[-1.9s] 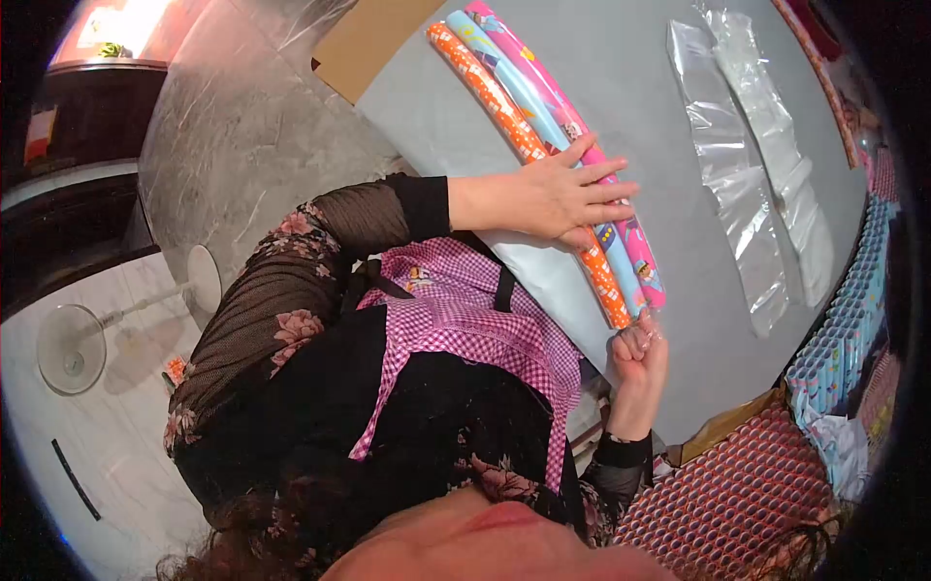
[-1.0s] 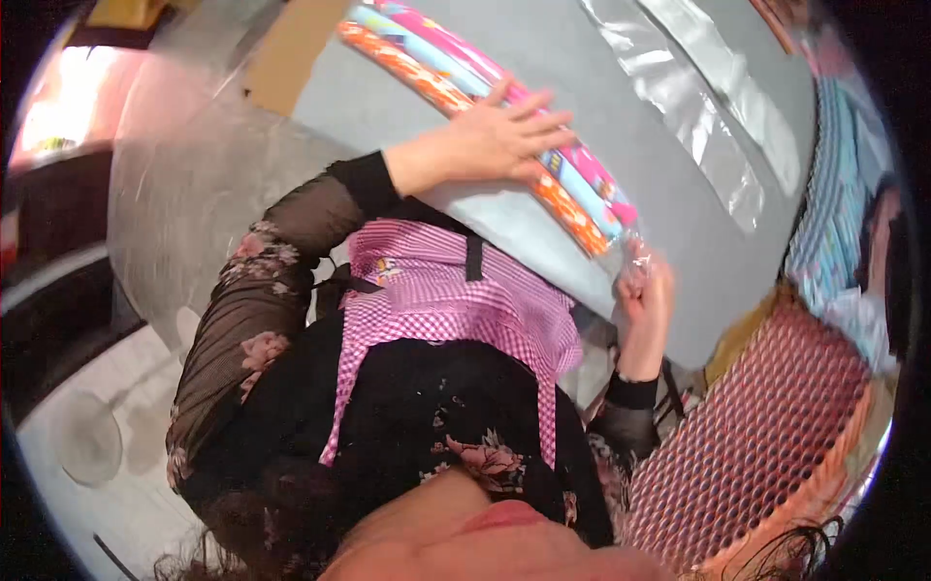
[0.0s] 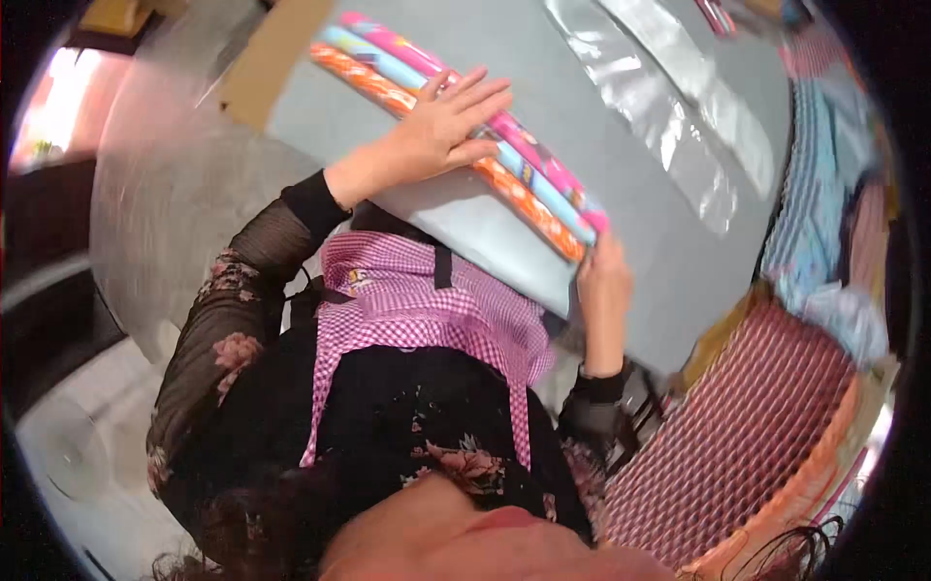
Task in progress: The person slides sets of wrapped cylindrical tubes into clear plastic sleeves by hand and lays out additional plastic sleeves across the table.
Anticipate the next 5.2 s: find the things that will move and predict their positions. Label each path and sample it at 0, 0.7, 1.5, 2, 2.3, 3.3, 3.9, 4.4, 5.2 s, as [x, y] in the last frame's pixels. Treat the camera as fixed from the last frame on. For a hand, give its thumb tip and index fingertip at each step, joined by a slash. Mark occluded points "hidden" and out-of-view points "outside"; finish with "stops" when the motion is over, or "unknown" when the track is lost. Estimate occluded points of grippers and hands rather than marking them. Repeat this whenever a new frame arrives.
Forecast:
three wrapping paper rolls in a clear sleeve: [473, 128] [469, 117] [479, 122] [462, 119] [482, 121] [442, 124] [392, 62] [383, 58] [348, 34]
left hand: [487, 153]/[509, 102] [385, 133]/[389, 102] [389, 139]/[392, 112] [301, 31]/[307, 19] [364, 31]/[366, 4] [302, 160]/[298, 103] [298, 169]/[294, 117] [311, 161]/[299, 116] [329, 133]/[296, 96]
right hand: [594, 251]/[598, 222] [549, 298]/[541, 287] [542, 294]/[535, 300] [595, 274]/[600, 261] [605, 271]/[607, 256] [605, 148]/[604, 142] [533, 2]/outside outside [603, 289]/[607, 268]

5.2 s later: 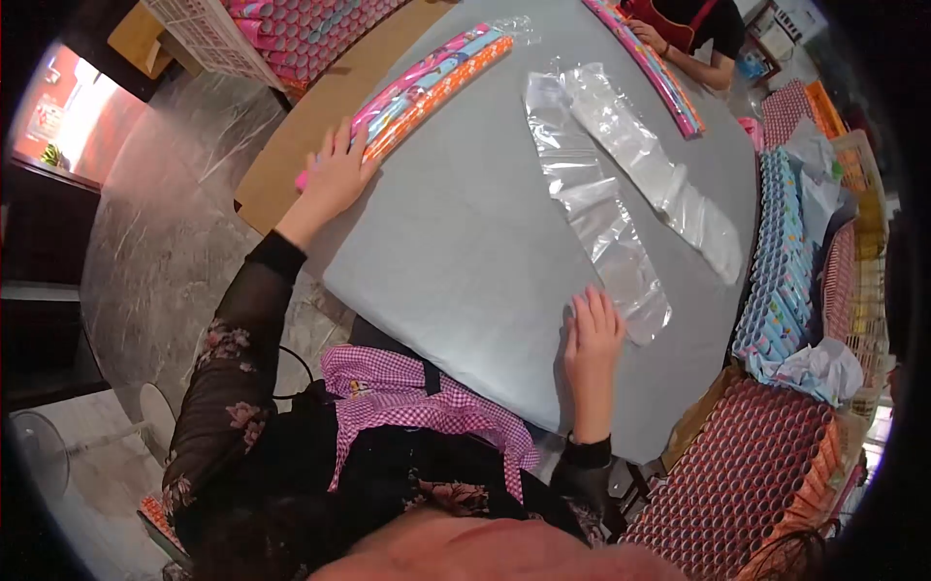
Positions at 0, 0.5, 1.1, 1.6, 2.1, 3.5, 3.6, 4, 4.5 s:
three wrapping paper rolls in a clear sleeve: [407, 96] [449, 59] [447, 57] [484, 34] [475, 36] stops
left hand: [374, 161]/[360, 126] [429, 103]/[414, 75] [436, 96]/[420, 69] [453, 75]/[457, 53] [408, 213]/[425, 251] [250, 122]/[312, 118] [401, 131]/[425, 126] [475, 225]/[483, 222] [477, 226]/[484, 223]
right hand: [573, 322]/[577, 300] [556, 365]/[566, 347] [559, 359]/[566, 340] [560, 336]/[567, 318] [557, 310]/[566, 295] [632, 287]/[634, 278] [645, 278]/[646, 269] [613, 247]/[625, 248] [630, 252]/[630, 251]

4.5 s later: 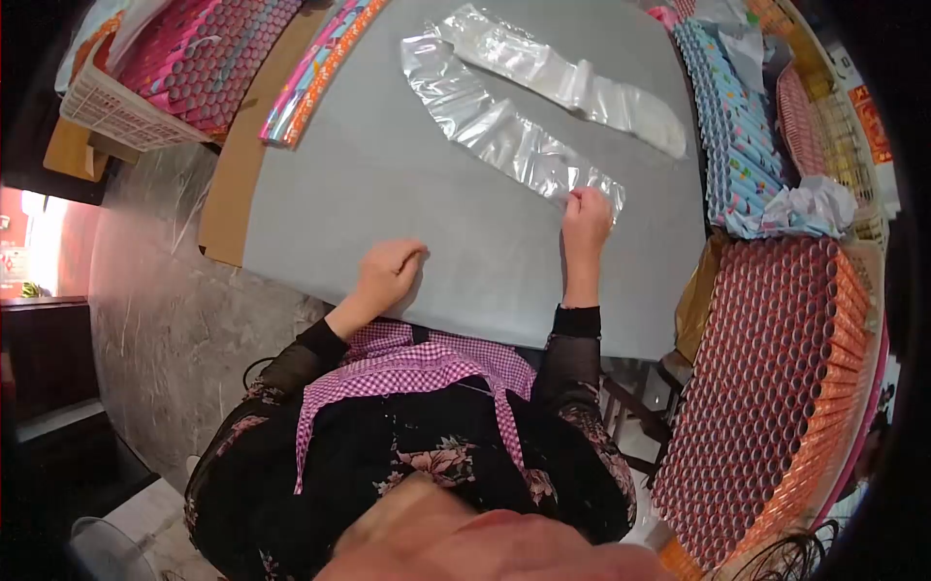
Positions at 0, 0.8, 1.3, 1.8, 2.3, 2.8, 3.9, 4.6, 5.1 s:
clear plastic sleeve: [502, 137] [424, 173] [419, 194] [419, 206] [387, 172] [394, 172] [408, 157] [384, 151] [384, 151]
left hand: [416, 255]/[421, 248] [444, 211]/[466, 220] [421, 208]/[447, 206] [440, 292]/[428, 307] [461, 303]/[456, 288] [427, 265]/[423, 259] [404, 171]/[394, 140] [279, 211]/[264, 194] [247, 204]/[237, 193]
right hand: [574, 196]/[573, 194] [483, 272]/[490, 255] [509, 265]/[501, 253] [511, 263]/[515, 275] [459, 273]/[465, 290] [462, 270]/[472, 287] [542, 189]/[555, 171] [549, 185]/[555, 167] [549, 171]/[548, 161]

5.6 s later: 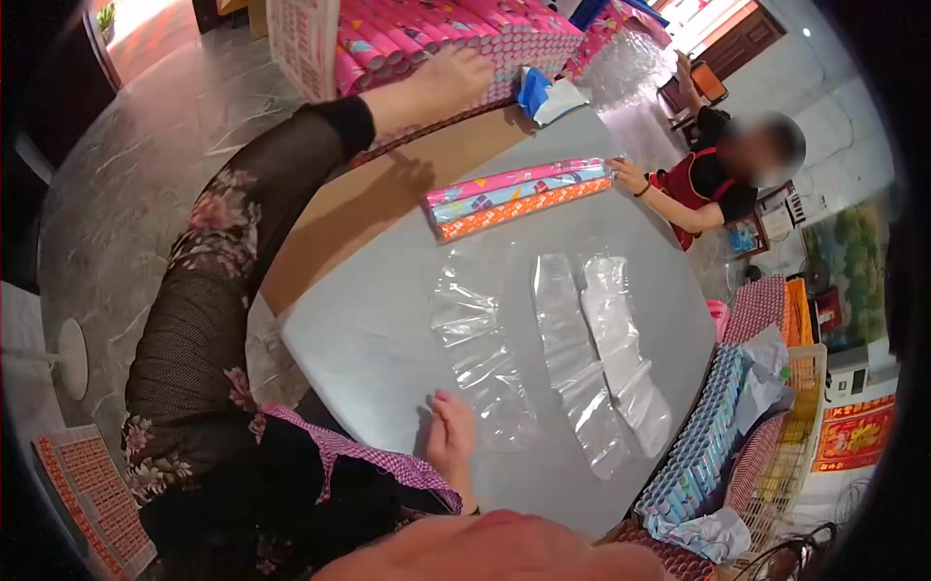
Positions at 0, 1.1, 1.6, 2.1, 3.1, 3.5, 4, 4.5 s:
pink wrapping paper roll: hidden hidden hidden [486, 39] [480, 233] [449, 400] [478, 463] [514, 455]
left hand: [474, 92]/[482, 76] [513, 31]/[506, 30] [505, 31]/[497, 28] [517, 99]/[521, 90] [464, 336]/[486, 323] [434, 415]/[454, 401] [416, 400]/[438, 387] [438, 394]/[457, 385]
right hand: [439, 414]/[435, 401] [431, 420]/[431, 406] [421, 430]/[418, 413] [524, 366]/[515, 340] [497, 346]/[490, 329] [498, 501]/[508, 476] [519, 523]/[526, 505] [556, 499]/[567, 486]

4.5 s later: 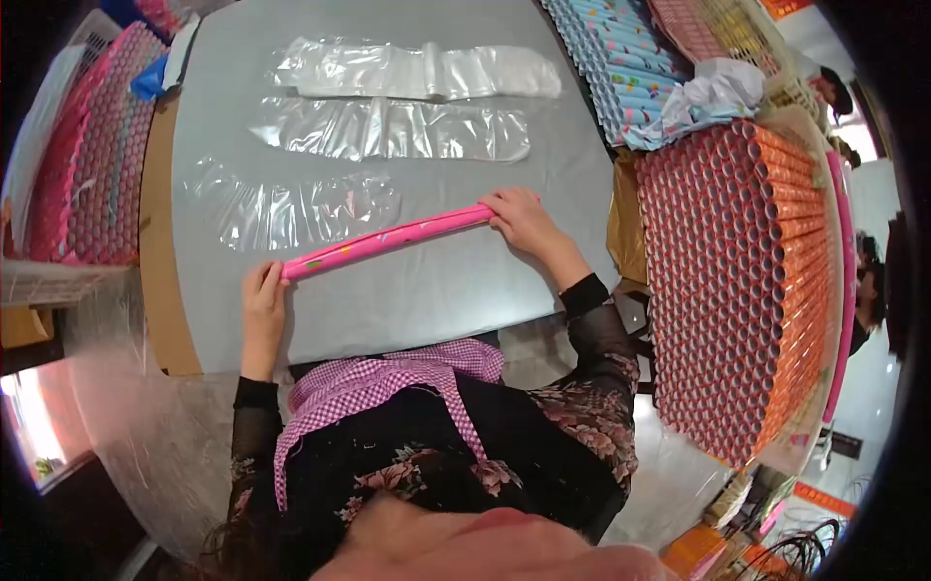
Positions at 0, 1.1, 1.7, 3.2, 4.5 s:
pink wrapping paper roll: [387, 240] [414, 243] [415, 243] [379, 242] [358, 249]
light blue wrapping paper roll: hidden [628, 53] [623, 55] [594, 105] [364, 269]
left hand: [285, 281]/[279, 262] [282, 285]/[277, 266] [282, 283]/[278, 265] [283, 279]/[275, 263] [269, 310]/[279, 267]
right hand: [492, 220]/[483, 202] [603, 67]/[611, 45] [587, 59]/[589, 47] [763, 187]/[778, 158] [497, 243]/[497, 225]

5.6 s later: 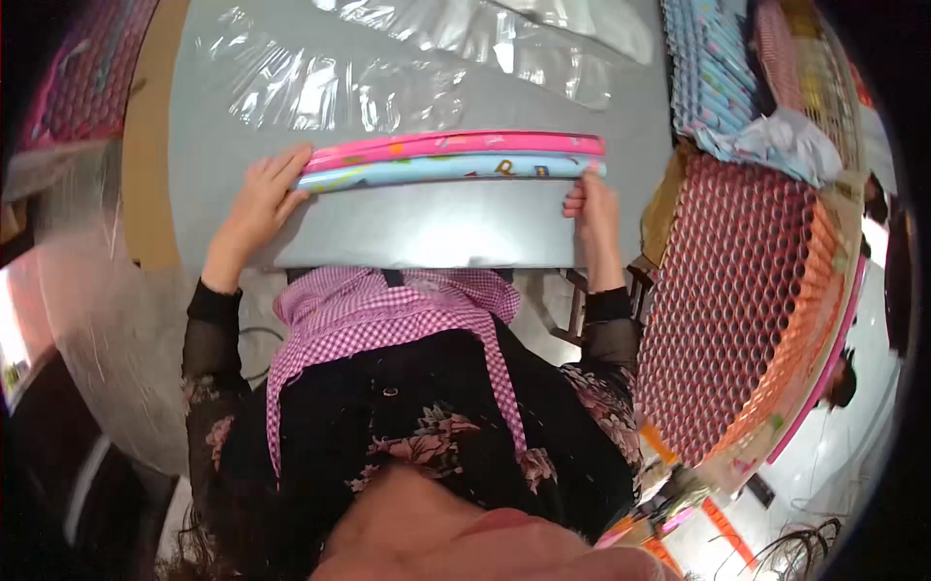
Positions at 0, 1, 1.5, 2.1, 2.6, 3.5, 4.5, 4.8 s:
pink wrapping paper roll: [451, 142] [475, 123] [471, 125] [472, 123] [471, 125] [469, 131] stops
light blue wrapping paper roll: [451, 168] [473, 149] [469, 149] [468, 147] [470, 147] [469, 154] stops
orange wrapping paper roll: hidden hidden hidden hidden hidden hidden [804, 178] [812, 137]
right hand: [588, 168]/[576, 185] [575, 209]/[578, 203] [591, 273]/[585, 261] [685, 551]/[646, 556] [679, 528]/[647, 524] [811, 198]/[817, 196] [807, 180]/[812, 179] [819, 151]/[821, 146]

